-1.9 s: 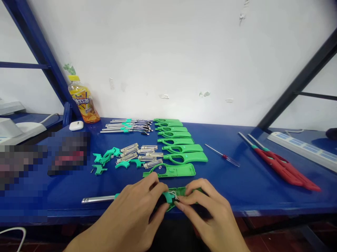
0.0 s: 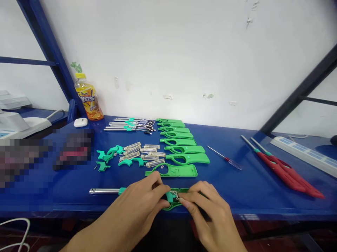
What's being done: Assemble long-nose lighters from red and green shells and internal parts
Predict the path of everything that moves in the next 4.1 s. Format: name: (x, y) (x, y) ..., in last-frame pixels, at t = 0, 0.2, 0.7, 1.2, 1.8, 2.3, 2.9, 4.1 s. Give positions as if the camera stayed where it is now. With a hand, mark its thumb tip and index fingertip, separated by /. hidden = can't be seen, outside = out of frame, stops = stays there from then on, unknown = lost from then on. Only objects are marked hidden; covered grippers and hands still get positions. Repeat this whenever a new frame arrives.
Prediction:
left hand: (159, 196)/(169, 198) (159, 196)/(169, 200) (159, 199)/(173, 182) (161, 200)/(171, 191) (162, 199)/(170, 189) (161, 199)/(176, 176) (161, 197)/(177, 175) (149, 189)/(157, 191)
right hand: (187, 198)/(177, 202) (187, 200)/(178, 203) (183, 191)/(174, 194) (181, 189)/(175, 191) (182, 186)/(178, 193) (182, 186)/(179, 191) (181, 189)/(170, 185) (184, 188)/(174, 188)

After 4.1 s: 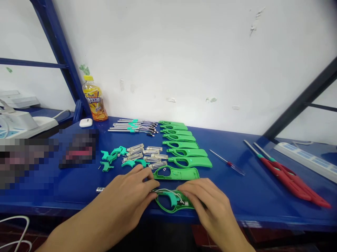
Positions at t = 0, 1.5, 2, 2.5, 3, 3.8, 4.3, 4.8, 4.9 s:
left hand: (151, 191)/(159, 193) (144, 188)/(168, 194) (138, 188)/(168, 197) (159, 196)/(171, 191) (163, 200)/(172, 198) (165, 201)/(176, 200) (121, 160)/(129, 159) (104, 165)/(114, 163) (106, 165)/(116, 165)
right hand: (186, 192)/(177, 191) (187, 179)/(182, 184) (186, 179)/(176, 180) (185, 179)/(176, 179) (186, 179)/(176, 179) (187, 183)/(181, 186) (194, 188)/(188, 189) (159, 162)/(154, 162) (158, 161)/(155, 162)

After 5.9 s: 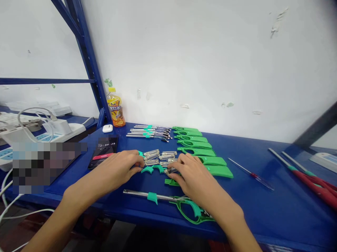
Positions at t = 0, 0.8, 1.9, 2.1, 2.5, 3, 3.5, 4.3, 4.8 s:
small clear gas tank: (173, 171) (170, 171) (170, 164) (170, 163) (174, 161) (170, 169) (172, 168) (170, 167) (167, 165)
left hand: (139, 167)/(142, 170) (141, 164)/(139, 171) (143, 165)/(143, 171) (141, 166)/(140, 171) (150, 153)/(146, 159) (156, 154)/(155, 161) (162, 160)/(158, 168) (164, 158)/(158, 168) (166, 160)/(158, 173)
right hand: (171, 173)/(168, 170) (171, 173)/(171, 170) (173, 165)/(174, 165) (173, 164)/(175, 166) (175, 163)/(172, 159) (167, 171)/(169, 171) (166, 170)/(169, 172) (166, 170)/(168, 171) (169, 166)/(171, 174)

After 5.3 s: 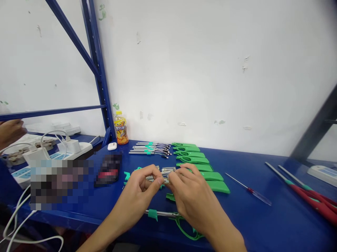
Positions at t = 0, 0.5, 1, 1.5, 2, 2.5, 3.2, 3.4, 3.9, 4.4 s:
open green lighter shell with metal nozzle and teal trigger: (190, 228) (190, 228) (195, 223) stops
small clear gas tank: (166, 181) (186, 175) (218, 206) (217, 216) (212, 216) (212, 215) (213, 213) (213, 213) (214, 214) (213, 216)
left hand: (169, 176)/(160, 188) (173, 179)/(172, 200) (188, 208)/(197, 208) (186, 208)/(198, 212) (191, 211)/(198, 217) (191, 212)/(199, 219) (191, 211)/(199, 218) (191, 211)/(199, 218) (191, 211)/(199, 220) (191, 210)/(201, 216)
right hand: (173, 180)/(169, 190) (185, 177)/(187, 182) (218, 207)/(215, 208) (217, 218)/(215, 219) (209, 220)/(212, 226) (209, 217)/(211, 222) (209, 216)/(211, 223) (209, 215)/(212, 223) (209, 217)/(212, 224) (209, 219)/(211, 224)

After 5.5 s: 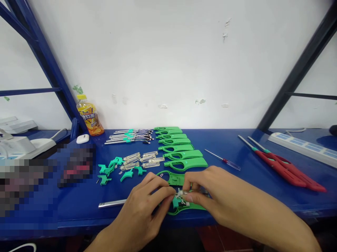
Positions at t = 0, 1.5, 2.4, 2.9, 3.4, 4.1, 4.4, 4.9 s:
left hand: (170, 194)/(179, 197) (168, 193)/(177, 199) (169, 193)/(176, 198) (169, 192)/(176, 197) (169, 190)/(177, 192) (151, 195)/(156, 202) (150, 194)/(155, 205) (148, 194)/(153, 207)
right hand: (184, 195)/(190, 203) (183, 197)/(188, 202) (182, 197)/(186, 199) (183, 196)/(190, 198) (182, 195)/(184, 196) (191, 194)/(192, 198) (192, 194)/(189, 195) (191, 192)/(187, 192)

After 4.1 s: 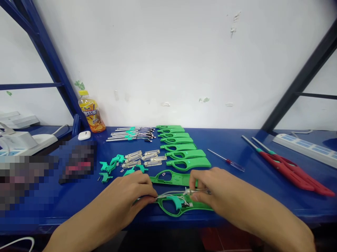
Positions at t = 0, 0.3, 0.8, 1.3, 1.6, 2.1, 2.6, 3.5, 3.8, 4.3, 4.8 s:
open green lighter shell with metal nozzle and teal trigger: (177, 203) (177, 201) (178, 200) (165, 200) (166, 200) (166, 201) (165, 200) (165, 200) (164, 198) stops
small clear gas tank: (195, 192) (192, 191) (191, 189) (184, 188) (186, 191) (184, 193) (184, 193) (183, 193) (182, 191) (181, 188) (180, 191)
left hand: (153, 194)/(159, 201) (152, 193)/(157, 204) (150, 192)/(155, 206) (141, 189)/(146, 198) (150, 196)/(159, 189) (155, 191)/(162, 197) (154, 193)/(158, 202) (149, 191)/(161, 201) (147, 187)/(159, 195) stops
right hand: (194, 194)/(195, 199) (195, 194)/(192, 195) (194, 192)/(190, 192) (186, 189)/(184, 192) (184, 194)/(186, 196) (190, 196)/(184, 196) (191, 198)/(184, 200) (189, 197)/(184, 199) (182, 195)/(182, 199) (183, 190)/(184, 191) (181, 188)/(184, 201)

